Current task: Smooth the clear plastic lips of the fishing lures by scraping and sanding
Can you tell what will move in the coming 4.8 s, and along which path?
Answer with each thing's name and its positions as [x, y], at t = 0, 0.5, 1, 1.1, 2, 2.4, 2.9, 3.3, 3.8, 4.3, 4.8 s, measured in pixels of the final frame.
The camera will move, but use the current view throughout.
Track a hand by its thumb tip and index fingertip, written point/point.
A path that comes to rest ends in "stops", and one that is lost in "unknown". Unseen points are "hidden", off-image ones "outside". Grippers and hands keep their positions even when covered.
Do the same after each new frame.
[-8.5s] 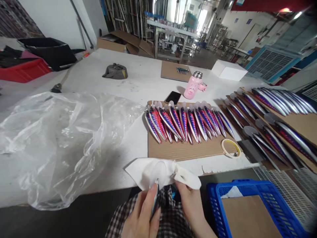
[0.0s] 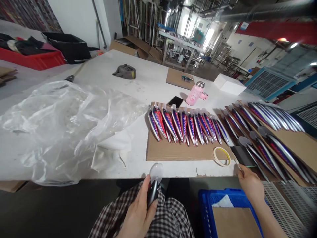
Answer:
tape-wrapped teal scraper knife: [238, 164] [241, 169] [262, 185] [240, 185] [193, 167] [187, 162] [188, 179] [180, 174] [177, 172] [177, 173] [178, 175]
left hand: [150, 197]/[147, 177] [151, 198]/[153, 179] [149, 197]/[153, 179] [149, 197]/[151, 178] [148, 196]/[148, 177] [149, 196]/[151, 178] stops
right hand: [241, 170]/[239, 166] [245, 181]/[240, 171] [273, 199]/[278, 193] [258, 195]/[261, 189] [195, 167]/[188, 161] [182, 162]/[177, 162] [173, 178]/[171, 176] [166, 176]/[165, 180] [166, 177]/[163, 182] stops

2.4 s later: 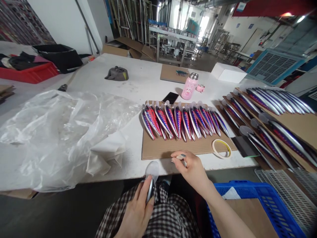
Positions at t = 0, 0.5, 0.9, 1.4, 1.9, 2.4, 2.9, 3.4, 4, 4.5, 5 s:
fishing lure with clear lip: [150, 188] [151, 188] [150, 189] [150, 189] [150, 189] [150, 189] [150, 189] [150, 189] [149, 187] [152, 196] [164, 208]
tape-wrapped teal scraper knife: [180, 158] [182, 176] [174, 171] [172, 169] [172, 170] [173, 172] [172, 172] [174, 173] [184, 159] [199, 147] [199, 147]
left hand: [147, 194]/[149, 177] [147, 195]/[150, 177] [147, 195]/[150, 177] [148, 194]/[149, 177] [148, 195]/[150, 177] [148, 195]/[150, 177] [148, 196]/[149, 177] [147, 196]/[148, 177] [146, 194]/[147, 177] [149, 204]/[140, 182] [153, 225]/[152, 198]
right hand: [176, 159]/[171, 159] [167, 175]/[166, 174] [160, 174]/[160, 177] [160, 175]/[158, 181] [160, 174]/[156, 178] [160, 176]/[157, 180] [160, 174]/[157, 177] [161, 174]/[157, 178] [175, 158]/[171, 164] [172, 197]/[165, 175] [156, 224]/[155, 191]

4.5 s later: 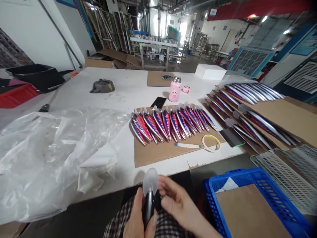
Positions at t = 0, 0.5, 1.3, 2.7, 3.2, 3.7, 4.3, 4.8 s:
fishing lure with clear lip: [149, 202] [159, 210] [156, 218] [159, 208] [145, 201] [143, 198] [141, 195] [141, 195]
tape-wrapped teal scraper knife: [188, 145] [188, 145] [188, 145] [188, 145] [188, 145] [188, 145] [181, 152] [169, 188]
left hand: [147, 210]/[135, 190] [148, 228]/[147, 203] [140, 209]/[143, 217] unknown
right hand: [163, 197]/[157, 177] [151, 226]/[149, 195] [150, 237]/[147, 201] [162, 193]/[153, 200] [174, 189]/[167, 177] [195, 157]/[190, 148] [187, 158]/[176, 152] [154, 189]/[153, 183]

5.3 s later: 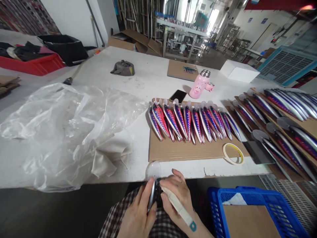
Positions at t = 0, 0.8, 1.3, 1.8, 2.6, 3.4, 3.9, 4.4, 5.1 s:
tape-wrapped teal scraper knife: [178, 208] [182, 204] [198, 163] [195, 162] stops
dark gray and green sanding block: [259, 152] [259, 152] [259, 152] [255, 150] [258, 163] [171, 176] [171, 177] [180, 197] [171, 187]
right hand: [163, 194]/[158, 188] [164, 193]/[160, 194] [199, 157]/[193, 146] [257, 155]/[259, 151] [247, 170]/[255, 156] [180, 185]/[166, 175] [181, 188]/[169, 177] [178, 212]/[175, 195] [162, 205]/[163, 190]

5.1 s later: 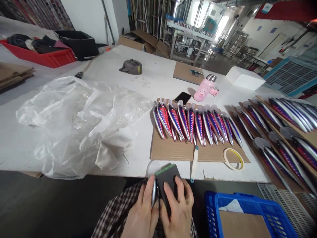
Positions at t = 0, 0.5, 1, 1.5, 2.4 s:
right hand: [160, 203]/[162, 188] [159, 207]/[163, 190] [161, 204]/[162, 188] [167, 201]/[163, 185] [168, 197]/[162, 182]

